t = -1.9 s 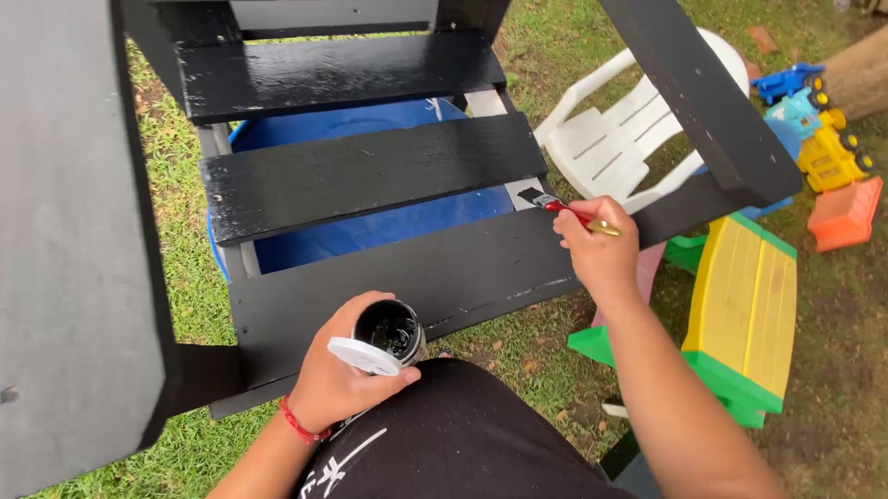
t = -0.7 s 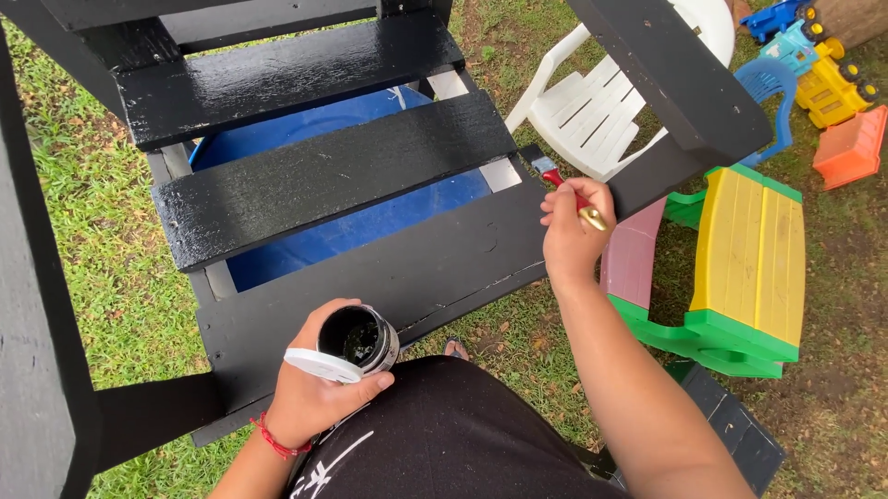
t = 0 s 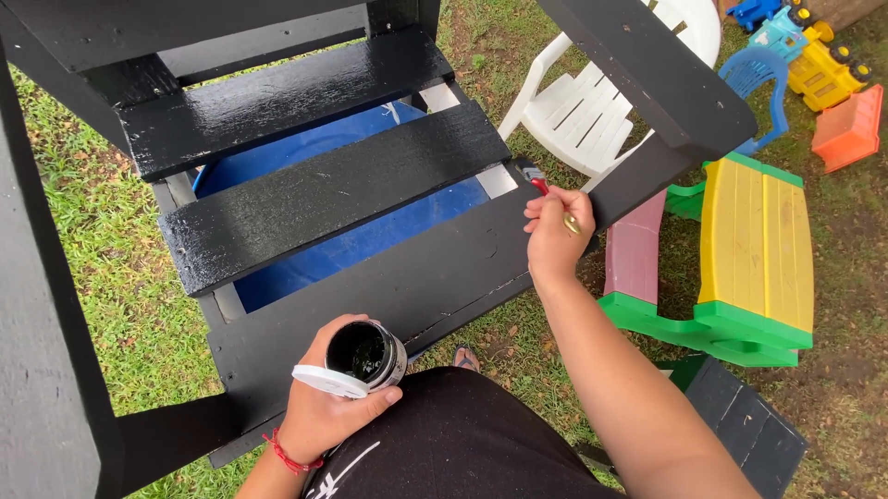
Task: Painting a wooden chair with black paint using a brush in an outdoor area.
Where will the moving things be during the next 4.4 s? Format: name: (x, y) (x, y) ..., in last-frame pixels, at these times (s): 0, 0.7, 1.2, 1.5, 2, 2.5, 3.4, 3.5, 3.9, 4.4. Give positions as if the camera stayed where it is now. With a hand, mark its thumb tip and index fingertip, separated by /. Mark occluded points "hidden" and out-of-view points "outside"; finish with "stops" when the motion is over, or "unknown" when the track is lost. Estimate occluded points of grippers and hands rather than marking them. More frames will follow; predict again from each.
red-handled paintbrush: (547, 194) (509, 197) (520, 198) (539, 192) (531, 163) (531, 177) (517, 180) (509, 175) (519, 184) (542, 216)
small jar of black paint with white flip lid: (365, 358) (362, 359) (363, 357) (363, 356) (361, 355) (362, 352) (361, 352) (361, 352) (362, 354) (380, 344)
left hand: (397, 390)/(366, 321) (395, 389)/(362, 321) (395, 389)/(360, 320) (397, 388)/(362, 320) (397, 386)/(361, 319) (397, 384)/(361, 318) (396, 383)/(360, 318) (395, 383)/(358, 317) (395, 384)/(361, 318) (402, 358)/(367, 309)
right hand: (553, 202)/(547, 194) (503, 200)/(498, 200) (523, 198)/(514, 196) (541, 187)/(540, 193) (535, 149)/(535, 169) (534, 166)/(531, 185) (516, 170)/(519, 190) (507, 167)/(507, 180) (515, 173)/(519, 193) (553, 234)/(555, 216)

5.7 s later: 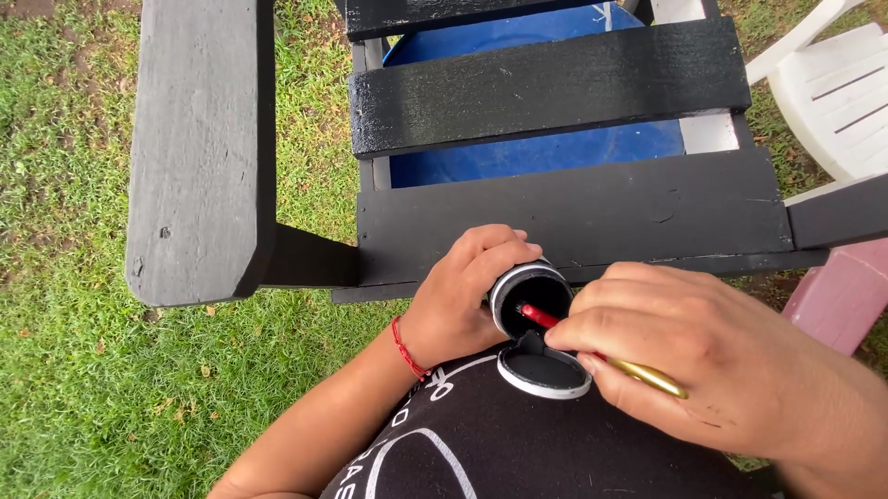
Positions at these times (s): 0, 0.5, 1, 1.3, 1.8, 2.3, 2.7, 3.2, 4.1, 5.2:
red-handled paintbrush: (558, 327) (555, 298) (564, 321) (598, 281) (623, 227) (523, 195) (465, 193) (457, 189) hidden (394, 196)
small jar of black paint with white flip lid: (529, 301) (517, 294) (517, 298) (508, 282) (481, 267) (443, 294) (444, 302) (444, 294) stops
left hand: (541, 308)/(534, 252) (530, 309)/(515, 246) (528, 307)/(509, 250) (518, 296)/(501, 236) (514, 294)/(471, 225) (480, 327)/(431, 258) (466, 333)/(433, 261) (461, 331)/(435, 257) (470, 325)/(430, 255) (466, 327)/(422, 251)
right hand: (580, 358)/(552, 344) (579, 340)/(556, 307) (556, 352)/(559, 300) (606, 281)/(592, 270) (677, 191)/(658, 207) (561, 188)/(544, 191) (472, 194)/(460, 190) (462, 184)/(456, 188) (390, 182)/(412, 174) (364, 198)/(383, 184)

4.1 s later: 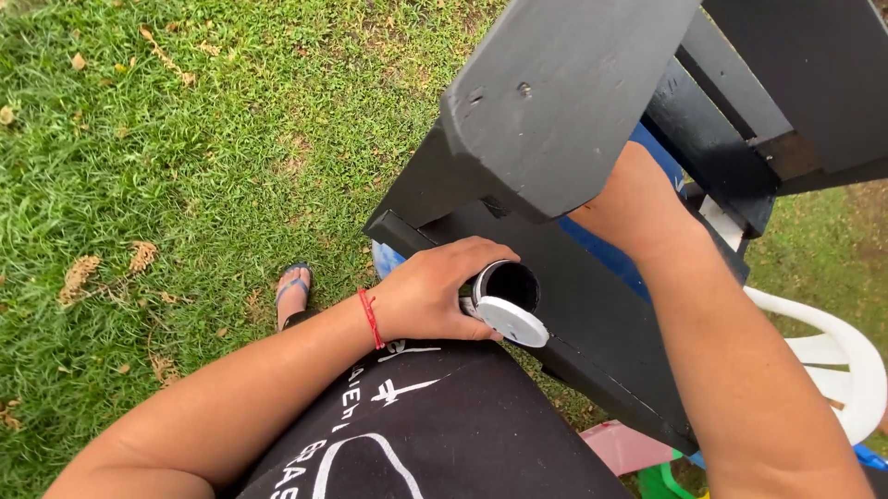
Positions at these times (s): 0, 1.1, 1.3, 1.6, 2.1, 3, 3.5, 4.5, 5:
red-handled paintbrush: hidden (549, 191) (543, 187) (561, 200) (576, 220) (620, 234) (624, 246) (600, 234) (592, 217)
right hand: (545, 175)/(575, 189) (526, 169)/(544, 172) (526, 167)/(540, 166) (557, 189)/(560, 183) (574, 210)/(590, 214) (603, 215)/(634, 241) (621, 246)/(618, 242) (600, 252)/(603, 249) (598, 238)/(591, 229)

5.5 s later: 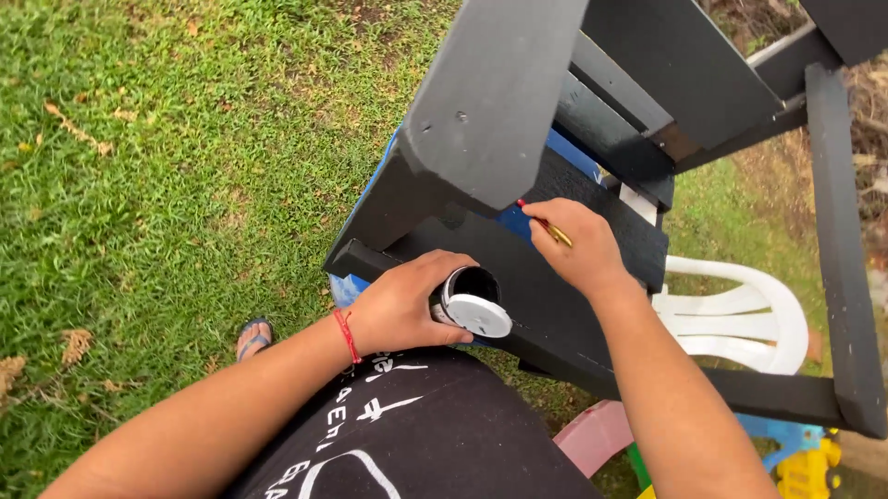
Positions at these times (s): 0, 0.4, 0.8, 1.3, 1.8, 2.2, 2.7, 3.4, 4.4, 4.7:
red-handled paintbrush: (531, 212) (594, 266) (579, 260) (585, 259) (544, 224) (500, 204) (562, 223) (587, 265) (556, 252) (571, 263)
right hand: (535, 222)/(525, 212) (593, 286)/(589, 274) (582, 273)/(573, 267) (583, 274)/(575, 270) (536, 236)/(544, 215) (504, 192)/(501, 203) (565, 229)/(555, 220) (584, 276)/(580, 276) (557, 264)/(551, 268) (573, 276)/(566, 272)

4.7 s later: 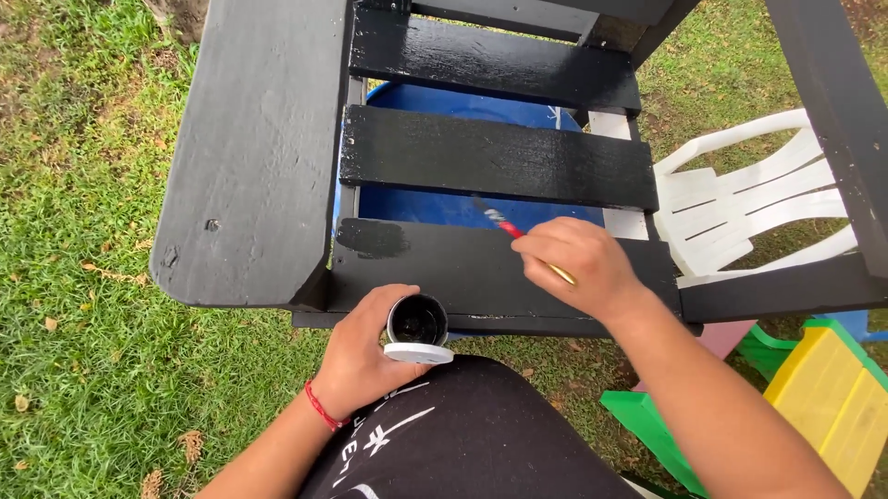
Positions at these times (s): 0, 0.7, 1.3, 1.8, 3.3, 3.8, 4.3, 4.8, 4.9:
red-handled paintbrush: (520, 237) (650, 283) (661, 236) (628, 232) (623, 228) (630, 237) (605, 241) (644, 234) (670, 243)
small jar of black paint with white flip lid: (416, 324) (404, 317) (481, 298) stops
left hand: (438, 360)/(419, 293) (431, 354)/(407, 287) (502, 346)/(490, 266) (507, 342)/(494, 264) (503, 345)/(492, 268) (504, 343)/(493, 266) (504, 345)/(494, 268) (503, 342)/(496, 277) (502, 343)/(496, 278)
right hand: (528, 248)/(518, 249) (656, 290)/(657, 291) (657, 229)/(658, 234) (632, 227)/(634, 238) (621, 220)/(620, 223) (632, 234)/(631, 238) (600, 238)/(602, 241) (642, 232)/(640, 239) (671, 236)/(667, 252)

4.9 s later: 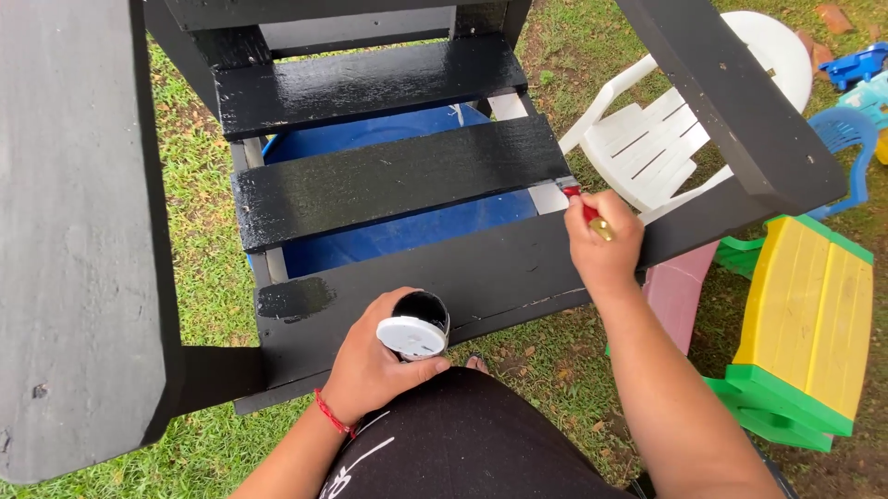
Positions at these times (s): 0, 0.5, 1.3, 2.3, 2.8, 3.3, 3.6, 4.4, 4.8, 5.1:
red-handled paintbrush: (583, 205) (563, 189) (547, 208) (499, 207) (498, 220) (503, 225) (504, 218) (466, 248) (554, 205) (597, 220)
right hand: (582, 199)/(583, 215) (569, 183)/(570, 189) (545, 205)/(548, 207) (493, 210)/(482, 200) (499, 231)/(493, 225) (506, 234)/(495, 232) (503, 228)/(493, 225) (468, 261)/(457, 250) (556, 215)/(549, 204) (594, 224)/(593, 209)

